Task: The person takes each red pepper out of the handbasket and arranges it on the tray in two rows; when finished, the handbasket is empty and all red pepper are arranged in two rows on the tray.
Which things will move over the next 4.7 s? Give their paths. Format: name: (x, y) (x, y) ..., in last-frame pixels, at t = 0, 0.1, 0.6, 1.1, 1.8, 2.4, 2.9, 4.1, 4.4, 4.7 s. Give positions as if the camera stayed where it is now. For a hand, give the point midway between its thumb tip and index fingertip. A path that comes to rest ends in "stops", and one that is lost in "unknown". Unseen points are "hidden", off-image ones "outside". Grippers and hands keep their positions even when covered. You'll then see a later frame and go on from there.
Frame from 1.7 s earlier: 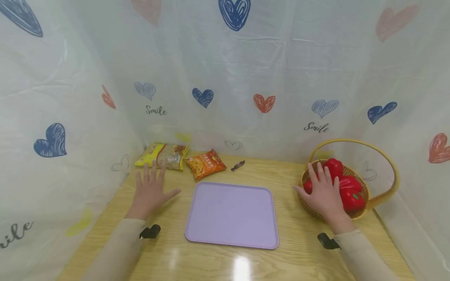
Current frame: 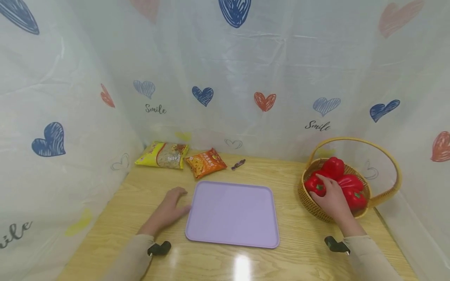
red bell pepper: (316, 185) (316, 185) (316, 185) (316, 183) (316, 181) (305, 181) (294, 184) (255, 187) (246, 186) (237, 186)
right hand: (313, 187) (313, 187) (315, 186) (316, 183) (314, 180) (303, 181) (290, 184) (249, 187) (241, 187) (231, 187)

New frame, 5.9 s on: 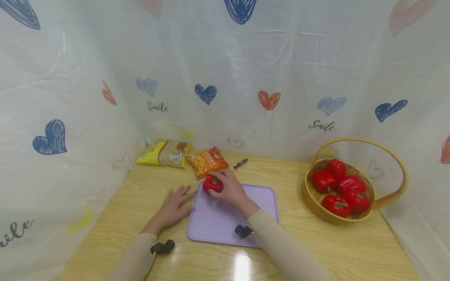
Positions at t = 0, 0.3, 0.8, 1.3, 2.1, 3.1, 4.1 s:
right hand: (206, 184) (205, 182) (204, 182) (205, 182) (213, 182) (239, 184) (276, 191)

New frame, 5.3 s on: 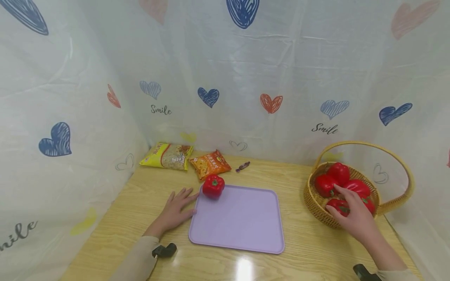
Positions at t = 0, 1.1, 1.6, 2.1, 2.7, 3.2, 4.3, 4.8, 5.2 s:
red bell pepper: (338, 208) (334, 205) (332, 203) (332, 203) (333, 201) (336, 197) (315, 194) (303, 195) (291, 196)
right hand: (331, 199) (332, 202) (327, 203) (326, 203) (329, 201) (333, 196) (312, 193) (298, 196) (286, 196)

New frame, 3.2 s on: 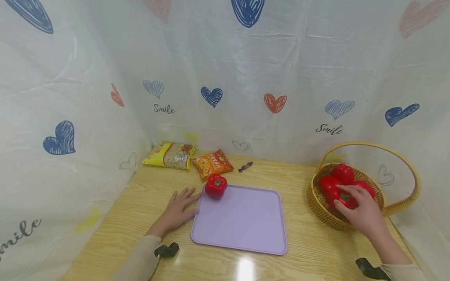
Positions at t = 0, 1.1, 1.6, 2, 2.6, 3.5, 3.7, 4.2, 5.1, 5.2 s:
red bell pepper: (340, 198) (319, 195) (306, 196) (294, 197) (277, 195) (253, 192) (248, 190) (244, 190) stops
right hand: (337, 198) (315, 195) (301, 197) (289, 197) (271, 195) (247, 191) (242, 190) (237, 190) stops

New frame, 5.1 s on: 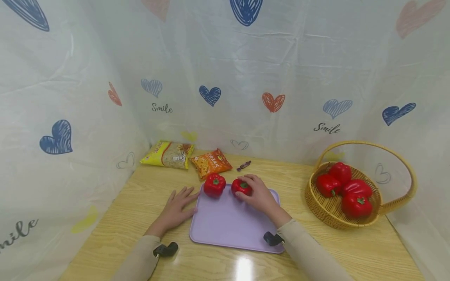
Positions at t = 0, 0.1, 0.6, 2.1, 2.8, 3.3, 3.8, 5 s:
right hand: (235, 187) (235, 187) (240, 186) (268, 195) (295, 196) (316, 194) (339, 193) (352, 201)

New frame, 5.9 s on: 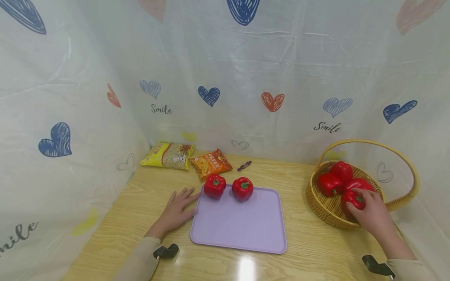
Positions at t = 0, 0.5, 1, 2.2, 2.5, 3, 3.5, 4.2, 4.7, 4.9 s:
red bell pepper: (354, 201) (347, 198) (339, 194) (316, 193) (307, 195) (294, 196) (281, 195) (271, 192) stops
right hand: (353, 200) (345, 196) (337, 193) (314, 193) (305, 195) (290, 195) (278, 194) (267, 192) stops

